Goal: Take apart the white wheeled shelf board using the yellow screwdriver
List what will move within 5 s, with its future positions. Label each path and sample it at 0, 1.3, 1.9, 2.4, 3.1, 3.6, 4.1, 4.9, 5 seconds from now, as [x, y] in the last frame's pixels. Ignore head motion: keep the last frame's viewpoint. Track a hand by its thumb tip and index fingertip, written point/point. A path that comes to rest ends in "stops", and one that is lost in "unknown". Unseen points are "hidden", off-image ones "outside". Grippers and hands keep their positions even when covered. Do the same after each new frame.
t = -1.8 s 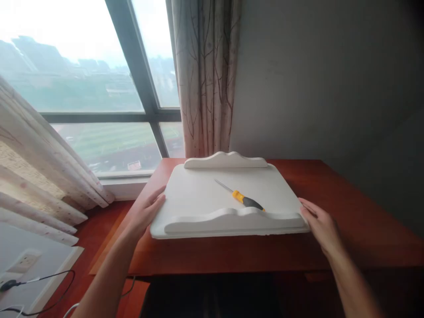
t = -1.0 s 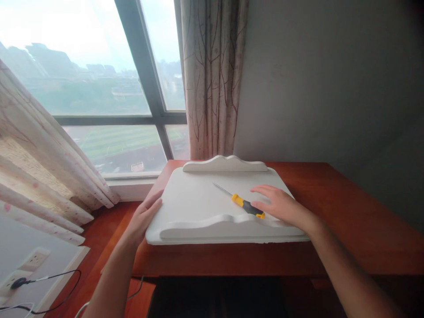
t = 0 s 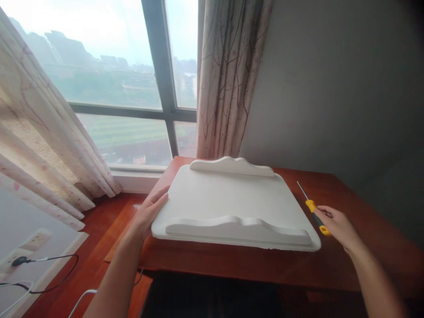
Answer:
yellow and black screwdriver: [313, 208] hidden [319, 241] hidden hidden hidden hidden [326, 203] [325, 203]
left hand: [170, 195]/[171, 186] [174, 188]/[177, 189] [175, 188]/[176, 187] [161, 184]/[162, 173] [172, 188]/[181, 178] [148, 201]/[150, 194] [205, 253]/[214, 239] [220, 238]/[227, 228] [220, 238]/[227, 229]
right hand: [314, 210]/[313, 209] [296, 200]/[292, 203] [296, 201]/[292, 202] unknown

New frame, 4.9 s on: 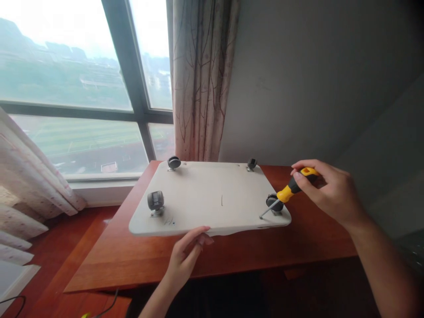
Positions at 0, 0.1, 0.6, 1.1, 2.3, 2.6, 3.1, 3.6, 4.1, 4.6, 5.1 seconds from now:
left hand: [201, 240]/[208, 229] [202, 240]/[208, 229] [201, 241]/[208, 230] [201, 241]/[208, 230] [200, 241]/[208, 230] [200, 242]/[208, 230] [200, 242]/[208, 230] [200, 243]/[208, 230] [201, 241]/[208, 229] [270, 242]/[257, 216] [270, 232]/[262, 216]
right hand: [295, 173]/[293, 169] [295, 174]/[292, 170] [293, 176]/[291, 172] [288, 175]/[285, 174] [300, 177]/[291, 165] [292, 175]/[288, 161] [294, 176]/[287, 163] [285, 183]/[281, 173] [285, 183]/[280, 167] [285, 182]/[276, 168] [287, 181]/[281, 168]

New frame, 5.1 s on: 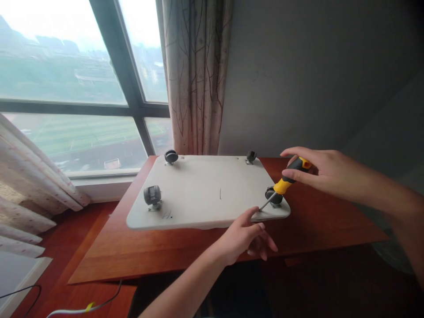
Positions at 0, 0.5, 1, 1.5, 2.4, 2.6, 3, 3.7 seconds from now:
left hand: [267, 225]/[260, 208] [268, 225]/[260, 208] [267, 225]/[260, 208] [264, 224]/[261, 209] [261, 220]/[261, 209] [262, 219]/[261, 209] [265, 224]/[265, 213] [258, 215]/[261, 215]
right hand: [285, 173]/[279, 160] [288, 172]/[282, 168] [289, 171]/[283, 166] [289, 174]/[284, 166] [296, 175]/[284, 166] [296, 180]/[284, 166] [297, 181]/[288, 169] [301, 175]/[288, 166]

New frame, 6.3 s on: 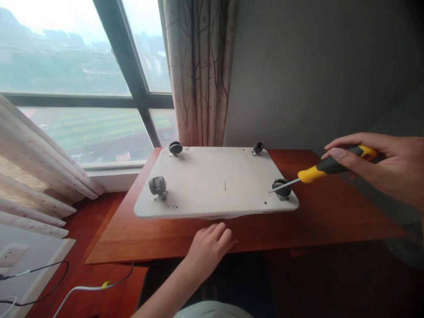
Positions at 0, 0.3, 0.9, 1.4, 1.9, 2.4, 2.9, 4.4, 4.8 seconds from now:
yellow and black screwdriver: [314, 173] [304, 175] [297, 176] [289, 175] [267, 145] [260, 130] [262, 130] [254, 125] [254, 126]
left hand: [234, 238]/[227, 242] [225, 239]/[222, 239] [225, 217]/[229, 223] [224, 214]/[228, 215] [203, 219]/[208, 223] [205, 223]/[209, 226] stops
right hand: [330, 153]/[327, 150] [319, 156]/[316, 154] [311, 158]/[308, 155] [303, 157]/[300, 154] [274, 127]/[275, 127] [262, 114]/[265, 116] [265, 114]/[268, 118] [251, 115]/[254, 108] [254, 116]/[255, 109]

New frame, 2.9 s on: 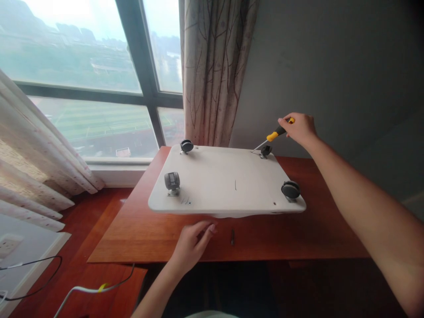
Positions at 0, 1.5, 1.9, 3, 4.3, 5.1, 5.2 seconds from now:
yellow and black screwdriver: [273, 136] [265, 130] stops
left hand: [213, 228]/[217, 229] [212, 229]/[217, 229] [212, 229]/[217, 229] [210, 230]/[216, 219] stops
right hand: [278, 120]/[280, 124] [263, 121]/[266, 113] [266, 121]/[267, 115] [267, 116]/[271, 116] [264, 114]/[269, 114] stops

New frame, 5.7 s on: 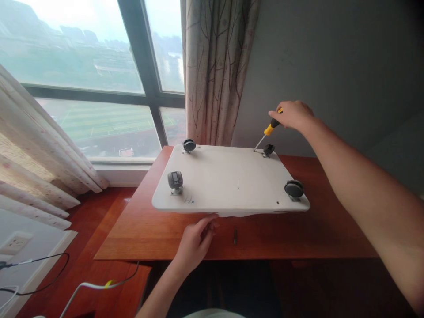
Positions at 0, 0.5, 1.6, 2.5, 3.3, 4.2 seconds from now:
yellow and black screwdriver: [269, 130] [268, 128] [268, 128] [271, 123] [288, 133] [273, 157]
dark metal screw: [254, 150] [254, 150] [255, 150] [253, 147] [255, 148] [235, 235]
left hand: [212, 227]/[218, 218] [212, 227]/[218, 217] [215, 231]/[225, 222] [253, 152]/[253, 147] [252, 149]/[254, 151] [231, 239]/[234, 241]
right hand: [267, 116]/[274, 113] [265, 117]/[271, 111] [268, 113]/[274, 111] [279, 113]/[275, 105] [302, 120]/[305, 117] [281, 140]/[283, 138]

